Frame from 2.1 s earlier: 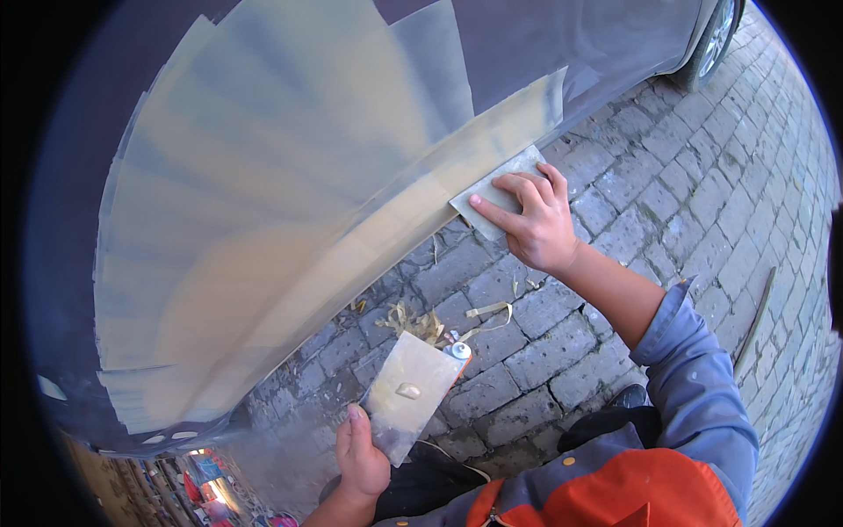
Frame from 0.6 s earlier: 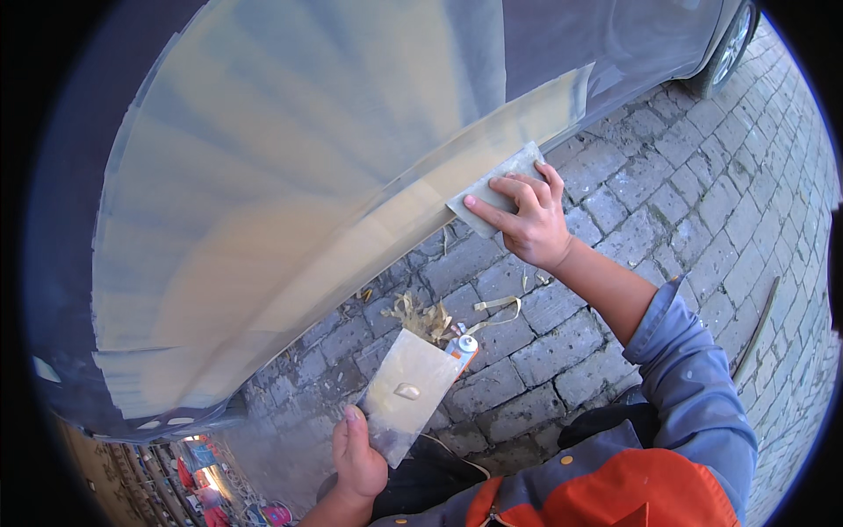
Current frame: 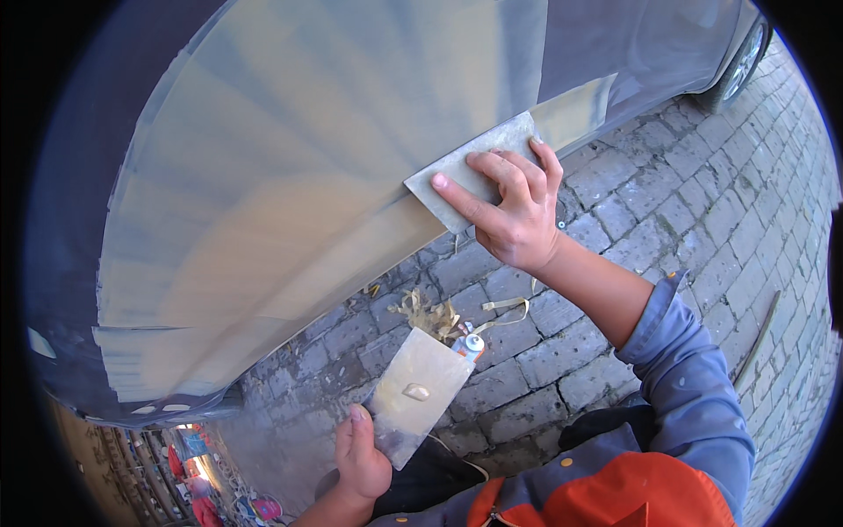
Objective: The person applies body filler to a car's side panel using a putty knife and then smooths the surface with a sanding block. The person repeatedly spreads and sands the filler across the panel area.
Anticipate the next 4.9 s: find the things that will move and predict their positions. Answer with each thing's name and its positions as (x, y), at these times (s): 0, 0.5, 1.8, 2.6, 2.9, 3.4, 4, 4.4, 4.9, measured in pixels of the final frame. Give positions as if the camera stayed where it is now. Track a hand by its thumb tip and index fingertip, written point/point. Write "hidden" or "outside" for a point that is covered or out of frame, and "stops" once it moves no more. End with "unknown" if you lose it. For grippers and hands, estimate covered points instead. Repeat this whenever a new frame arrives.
rectangular metal filler spreader: (474, 170) (476, 176) (501, 154) (509, 194) (500, 233) (469, 217) (452, 179) (460, 192) (470, 216)
wide putty knife with filler blob: (416, 394) (410, 391) (408, 398) (406, 392) (394, 393) (387, 424) (378, 421) (377, 416) (371, 412)
left hand: (350, 406)/(386, 423) (344, 402)/(388, 396) (341, 412)/(383, 400) (340, 405)/(384, 393) (330, 406)/(376, 394) (315, 434)/(355, 419) (304, 432)/(344, 412) (306, 428)/(345, 406) (296, 425)/(332, 403)
right hand: (479, 207)/(436, 182) (478, 208)/(439, 190) (496, 185)/(463, 162) (513, 219)/(479, 202) (520, 254)/(486, 233) (472, 249)/(433, 233) (451, 211)/(415, 199) (462, 222)/(425, 207) (477, 244)/(442, 230)

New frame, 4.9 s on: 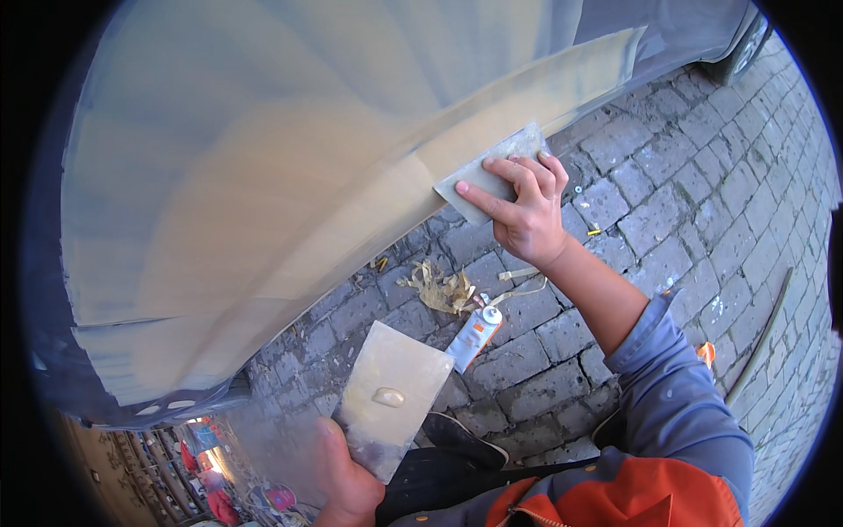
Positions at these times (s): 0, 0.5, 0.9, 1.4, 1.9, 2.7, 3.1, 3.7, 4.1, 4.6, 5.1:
rectangular metal filler spreader: (491, 174) (531, 126) (534, 95) (528, 127) (531, 171) (368, 399) (453, 236) (444, 155) (451, 163) (466, 190) (429, 189)
wide putty knife with filler blob: (389, 398) (393, 404) (393, 400) (393, 394) (369, 384) (319, 356) (344, 389) (365, 400) (367, 399) (371, 400) (377, 407)
left hand: (305, 419)/(344, 390) (305, 422)/(350, 391) (307, 419)/(353, 392) (309, 415)/(354, 389) (295, 416)/(339, 387) (333, 428)/(330, 379) (300, 441)/(327, 410) (313, 436)/(346, 427) (314, 435)/(349, 425) (317, 436)/(353, 429) (319, 455)/(354, 423)
right hand: (499, 204)/(461, 188) (527, 159)/(495, 135) (522, 123)/(495, 104) (527, 154)/(496, 137) (541, 196)/(508, 171) (408, 412)/(352, 394) (475, 258)/(433, 236) (449, 186)/(406, 171) (461, 194)/(417, 177) (475, 220)/(436, 200) (443, 220)/(395, 205)

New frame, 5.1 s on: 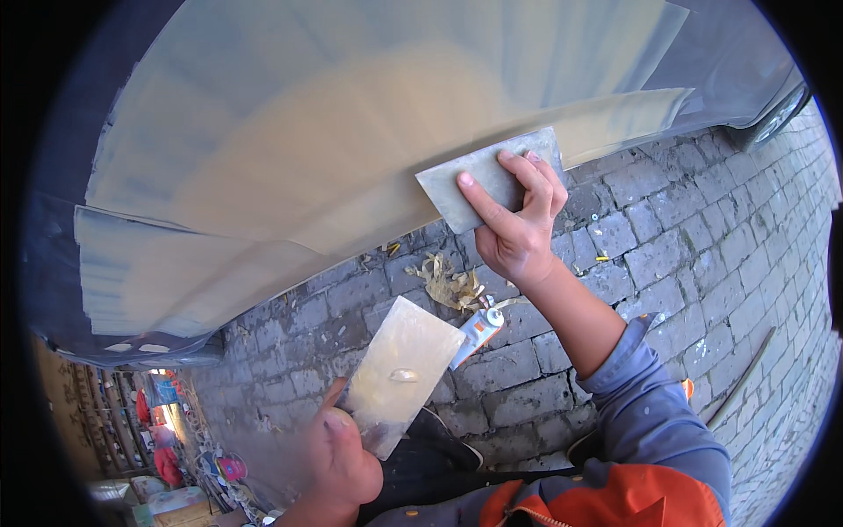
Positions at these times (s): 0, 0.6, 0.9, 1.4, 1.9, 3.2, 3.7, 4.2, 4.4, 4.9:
rectangular metal filler spreader: (490, 178) (481, 162) (482, 169) (494, 202) (458, 197) (459, 207) (438, 227) (404, 196) (404, 196) (422, 216)
wide putty knife with filler blob: (400, 375) (396, 375) (398, 374) (400, 372) (393, 383) (387, 377) (381, 387) (372, 392) (373, 390) (372, 384)
left hand: (332, 418)/(366, 392) (328, 411)/(366, 384) (329, 408)/(369, 384) (328, 406)/(372, 387) (331, 422)/(361, 398) (322, 415)/(355, 388) (318, 427)/(350, 401) (305, 429)/(347, 403) (305, 427)/(344, 400) (306, 426)/(341, 410)
right hand: (492, 210)/(460, 183) (476, 189)/(448, 169) (481, 196)/(452, 174) (497, 231)/(469, 203) (463, 232)/(428, 207) (465, 235)/(431, 211) (446, 254)/(413, 232) (404, 223)/(368, 206) (405, 222)/(371, 206) (425, 244)/(394, 220)

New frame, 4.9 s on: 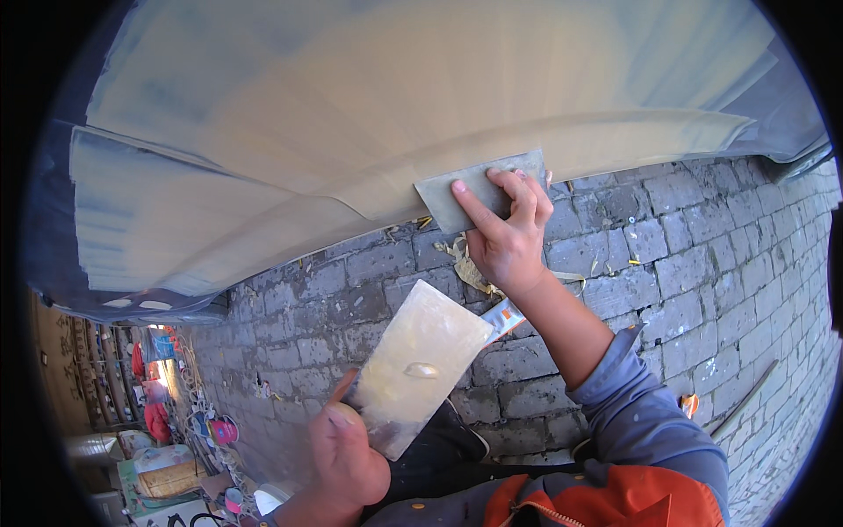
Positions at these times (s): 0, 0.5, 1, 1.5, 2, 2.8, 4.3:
rectangular metal filler spreader: (482, 190) (493, 221) (514, 261) (428, 308) (440, 282) (445, 179) (459, 209)
wide putty knife with filler blob: (418, 369) (410, 382) (389, 345) (336, 327) (366, 339) stops
left hand: (340, 415)/(375, 395) (328, 430)/(360, 391) (328, 362)/(363, 344) (301, 358)/(330, 339) (347, 359)/(354, 348) (351, 345)/(361, 353) (350, 345)/(360, 355)
right hand: (478, 219)/(455, 189) (488, 251)/(468, 218) (527, 285)/(506, 246) (435, 305)/(422, 288) (452, 278)/(445, 258) (457, 207)/(404, 187) (464, 236)/(428, 209)

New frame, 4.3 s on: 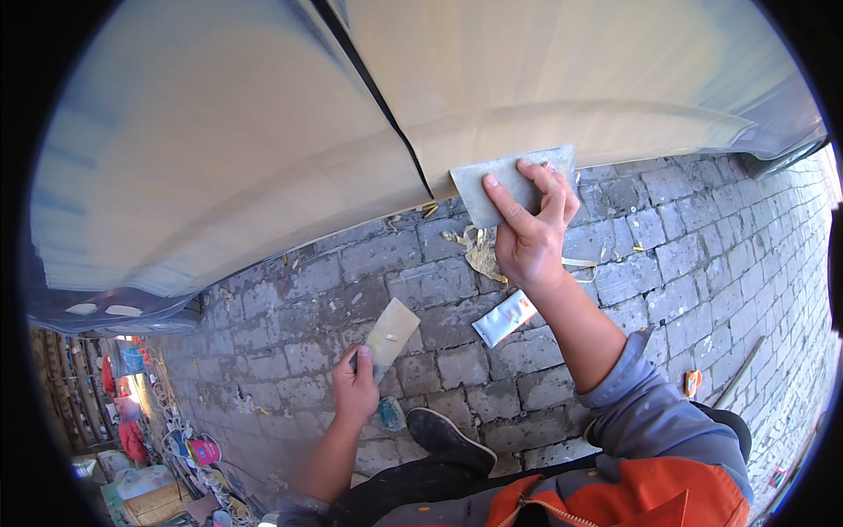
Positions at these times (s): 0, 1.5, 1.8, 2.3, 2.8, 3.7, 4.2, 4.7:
rectangular metal filler spreader: (514, 184) (488, 189) (489, 213) (471, 155) (469, 172) (479, 181) (474, 155) (472, 189)
right hand: (512, 215)/(484, 183) (486, 214)/(454, 187) (488, 237)/(459, 204) (463, 181)/(426, 153) (468, 198)/(432, 172) (476, 215)/(440, 177) (469, 179)/(430, 151) (473, 211)/(437, 186)

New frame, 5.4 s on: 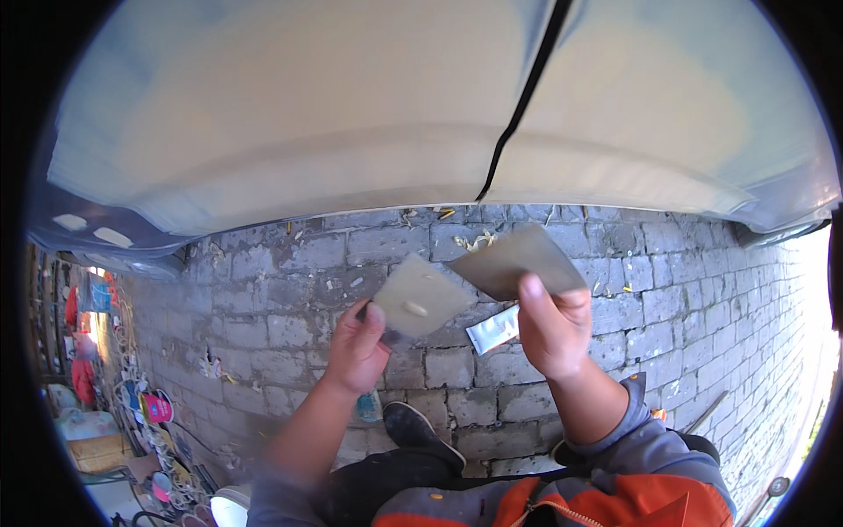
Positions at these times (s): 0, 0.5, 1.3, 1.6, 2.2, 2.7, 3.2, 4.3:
rectangular metal filler spreader: (519, 265) (562, 196) (537, 199) (526, 216) (508, 255) (513, 222) (508, 256) (505, 318)
wide putty knife with filler blob: (419, 300) (430, 288) (426, 289) (425, 288) (417, 285) (419, 289) (415, 277) (438, 280)
left hand: (369, 305)/(394, 290) (379, 293)/(404, 278) (375, 293)/(399, 280) (374, 293)/(397, 278) (371, 291)/(399, 280) (369, 293)/(391, 283) (374, 291)/(395, 286) (399, 292)/(412, 287)
right hand: (520, 286)/(508, 257) (567, 202)/(571, 212) (542, 200)/(557, 217) (531, 221)/(536, 224) (513, 261)/(502, 244) (519, 229)/(514, 213) (514, 255)/(506, 247) (508, 303)/(502, 302)

